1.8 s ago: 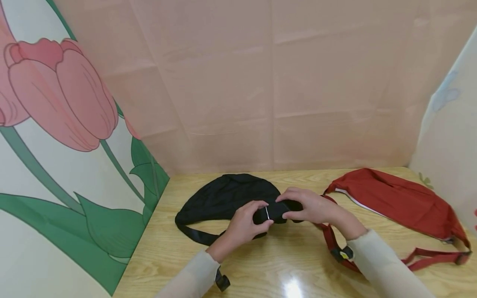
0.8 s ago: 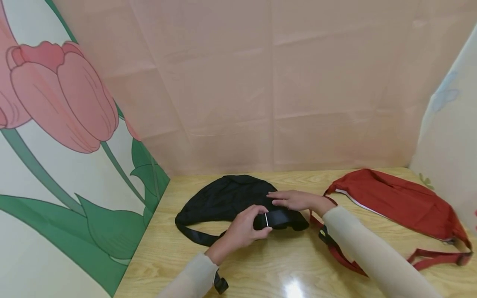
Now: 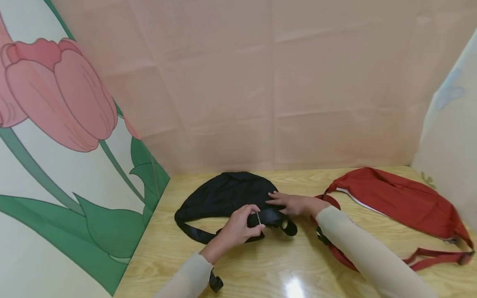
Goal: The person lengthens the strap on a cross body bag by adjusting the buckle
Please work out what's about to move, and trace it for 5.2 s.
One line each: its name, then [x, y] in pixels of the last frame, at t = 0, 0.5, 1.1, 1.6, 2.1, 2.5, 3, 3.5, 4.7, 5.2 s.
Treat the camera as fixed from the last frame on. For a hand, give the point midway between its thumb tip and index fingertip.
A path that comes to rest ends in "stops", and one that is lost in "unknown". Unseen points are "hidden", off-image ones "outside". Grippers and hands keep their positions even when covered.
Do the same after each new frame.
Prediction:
black cross body bag: [230, 196] [229, 195] [232, 191] stops
left hand: [271, 219] [264, 215] [257, 211] [258, 210] [260, 215] [256, 213] [249, 203] [250, 202] [251, 206] [251, 206]
right hand: [280, 208] [282, 207] [283, 207] [282, 206] [280, 207] [285, 208] [285, 205] [272, 202] [273, 211] [277, 210]

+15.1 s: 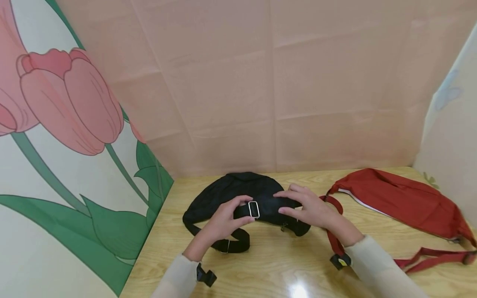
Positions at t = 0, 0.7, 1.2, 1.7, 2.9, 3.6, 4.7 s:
black cross body bag: [238, 193] [238, 194] [238, 196] [238, 197] [246, 201] [240, 199] [211, 193]
left hand: [262, 209] [264, 214] [273, 218] [277, 223] [254, 206] [235, 204] [212, 204]
right hand: [285, 205] [292, 204] [288, 213] [283, 224] [296, 261] [301, 274] [308, 269]

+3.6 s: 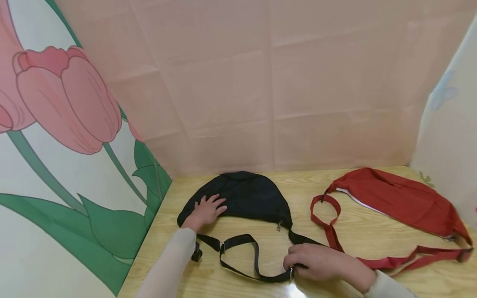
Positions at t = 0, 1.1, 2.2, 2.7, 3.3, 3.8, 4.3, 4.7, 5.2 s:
black cross body bag: [238, 199] [210, 192] [202, 192] [194, 198] stops
left hand: [234, 203] [211, 203] [205, 202] [250, 194] [319, 211] [372, 250] [408, 275] [403, 274] [383, 263]
right hand: [299, 272] [306, 268] [303, 245] [331, 234] [382, 234] [424, 247] [450, 254] [462, 260] [456, 261]

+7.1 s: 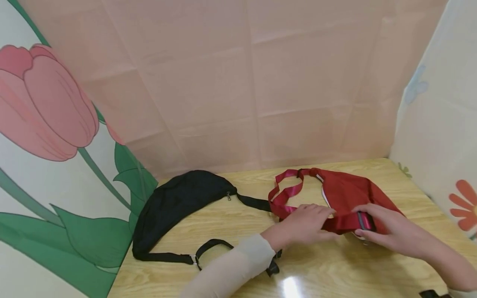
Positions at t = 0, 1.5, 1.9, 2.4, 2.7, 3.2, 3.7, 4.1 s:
left hand: [345, 224] [355, 223] [357, 222] [354, 221] [355, 222] [361, 223] [358, 221] [358, 219]
right hand: [362, 225] [368, 225] [368, 223] [366, 223] [366, 223] [368, 223] [370, 221] [373, 220]

